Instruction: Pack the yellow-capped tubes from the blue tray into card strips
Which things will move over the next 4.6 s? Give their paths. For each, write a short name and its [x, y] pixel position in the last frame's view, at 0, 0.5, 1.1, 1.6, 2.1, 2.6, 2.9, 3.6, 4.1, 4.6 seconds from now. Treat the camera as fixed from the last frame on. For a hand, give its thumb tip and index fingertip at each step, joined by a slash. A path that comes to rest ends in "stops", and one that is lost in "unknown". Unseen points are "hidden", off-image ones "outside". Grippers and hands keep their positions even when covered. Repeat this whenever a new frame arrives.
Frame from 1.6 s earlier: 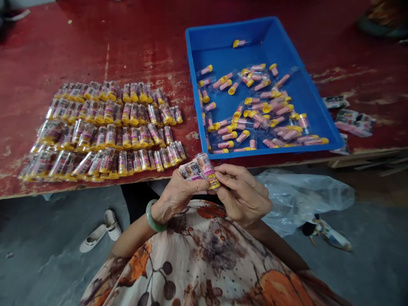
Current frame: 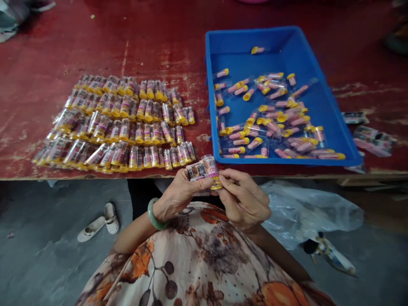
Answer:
stack of printed label sleeves: [196, 171] [160, 169] [37, 152] [77, 175] [107, 188] [168, 173] [169, 172] [171, 172] [170, 174] [178, 176]
yellow-capped pink tube: [213, 173] [176, 168] [56, 148] hidden hidden hidden hidden hidden hidden hidden
yellow-capped pink tube: hidden hidden hidden hidden [232, 153] [195, 189] [199, 191] [214, 192] [202, 191] [197, 175]
left hand: [218, 180]/[216, 172] [178, 173]/[178, 169] [77, 150]/[78, 153] [95, 168]/[95, 174] [108, 172]/[120, 169] [187, 176]/[181, 170] [186, 174]/[182, 166] [185, 167]/[182, 164] [186, 171]/[183, 167] [199, 179]/[194, 171]
right hand: [223, 186]/[218, 180] [202, 190]/[199, 180] [240, 132]/[235, 132] [230, 127]/[231, 128] [230, 147]/[218, 153] [190, 181]/[191, 184] [194, 175]/[194, 180] [219, 199]/[223, 192] [199, 201]/[207, 199] [199, 192]/[203, 177]

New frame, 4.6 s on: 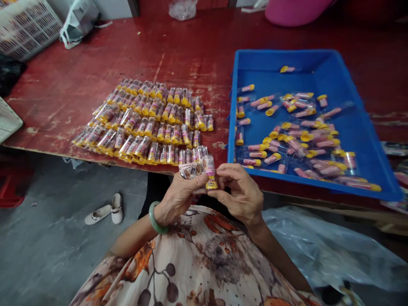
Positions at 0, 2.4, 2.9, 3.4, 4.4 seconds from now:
stack of printed label sleeves: [192, 170] [99, 135] [104, 138] [143, 169] [189, 170]
yellow-capped pink tube: [210, 173] [106, 131] hidden hidden hidden
left hand: [211, 175]/[207, 169] [115, 138]/[113, 143] [117, 141]/[106, 146] [153, 161]/[155, 162] [203, 170]/[198, 170]
right hand: [209, 188]/[215, 175] [247, 142]/[239, 139] unknown

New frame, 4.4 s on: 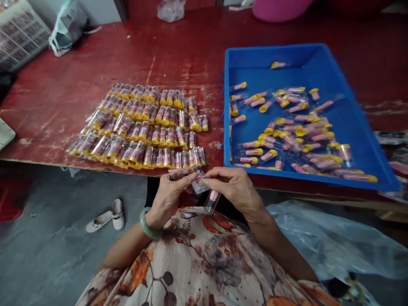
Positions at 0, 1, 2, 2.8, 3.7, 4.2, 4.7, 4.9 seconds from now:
stack of printed label sleeves: [185, 174] [171, 179] [156, 192] [171, 191] [111, 173] [96, 146] [62, 159] [124, 177]
yellow-capped pink tube: [213, 198] [207, 195] [178, 193] [188, 189] [128, 165] [92, 140] hidden hidden
yellow-capped pink tube: hidden hidden hidden hidden hidden hidden [248, 140] [266, 146]
left hand: [199, 173]/[195, 173] [186, 171]/[185, 171] [175, 197]/[177, 186] [193, 195]/[189, 191] [138, 171]/[135, 172] [111, 148]/[99, 155] [82, 149]/[89, 155] [133, 169]/[136, 167]
right hand: [205, 180]/[206, 184] [207, 200]/[213, 196] [191, 200]/[185, 196] [202, 199]/[194, 202] [205, 198]/[203, 192] [265, 143]/[260, 146] [243, 133]/[251, 136] [244, 155]/[249, 149]

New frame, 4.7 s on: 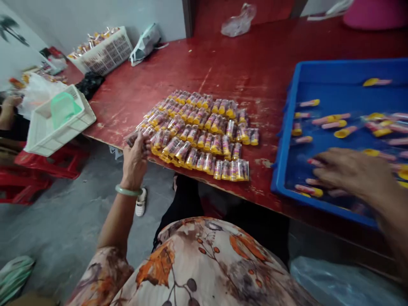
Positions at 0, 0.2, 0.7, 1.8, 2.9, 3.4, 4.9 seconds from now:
stack of printed label sleeves: [133, 139] [174, 166] [218, 179] [225, 185] [219, 186] [218, 184] [222, 190]
yellow-capped pink tube: [317, 163] [361, 174] [257, 191] [261, 202] [264, 217] [264, 215] [242, 194]
left hand: [146, 134]/[149, 141] [184, 161]/[185, 160] [236, 185]/[232, 180] [246, 189]/[240, 187] [240, 186]/[232, 185] [238, 186]/[233, 185] [249, 202]/[243, 194]
right hand: [312, 153]/[323, 159] [320, 177]/[328, 173] [238, 188]/[246, 184] [246, 197]/[257, 194] [251, 213]/[259, 210] [251, 209]/[255, 207] [243, 211]/[254, 199]

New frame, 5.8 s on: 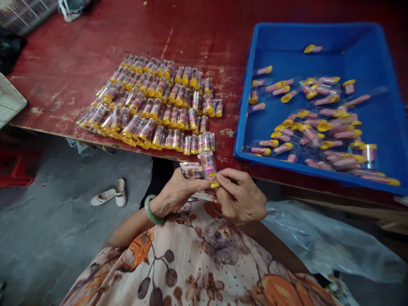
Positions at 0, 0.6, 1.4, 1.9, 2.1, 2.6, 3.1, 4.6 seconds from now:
stack of printed label sleeves: [192, 171] [190, 172] [83, 119] [96, 146] [115, 146] [114, 145] [97, 153] [200, 146]
yellow-capped pink tube: [209, 169] [206, 168] [92, 116] hidden hidden hidden hidden hidden
left hand: [215, 182]/[213, 174] [215, 184]/[213, 176] [100, 128]/[85, 128] [112, 139]/[100, 135] [129, 140]/[110, 132] [119, 138]/[111, 130] [112, 143]/[116, 142] [216, 152]/[212, 149]
right hand: [220, 183]/[214, 175] [218, 185]/[211, 178] [176, 157]/[170, 156] [120, 117]/[121, 118] [123, 122]/[125, 122] [127, 128]/[128, 131] [152, 125]/[146, 127] [215, 157]/[221, 153]

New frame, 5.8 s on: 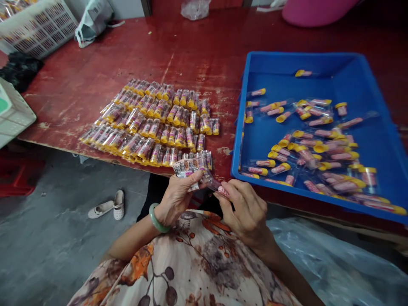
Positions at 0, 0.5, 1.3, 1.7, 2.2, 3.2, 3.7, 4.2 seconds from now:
stack of printed label sleeves: [188, 170] [190, 171] [190, 171] [189, 172] [190, 177] [194, 180] [190, 180] [191, 182]
yellow-capped pink tube: [220, 189] [214, 188] [212, 188] [208, 188] [207, 181] [213, 179] [208, 179] [210, 182]
left hand: [206, 171]/[200, 167] [207, 178]/[202, 176] [206, 177]/[201, 177] [204, 175]/[202, 172] [208, 181]/[204, 175] [214, 187]/[213, 186] [209, 185]/[210, 188] [209, 188]/[209, 194]
right hand: [220, 195]/[218, 184] [211, 193]/[215, 187] [205, 196]/[209, 182] [213, 200]/[211, 190] [217, 197]/[213, 191] [222, 193]/[221, 193] [217, 196]/[216, 196] [215, 198]/[220, 173]

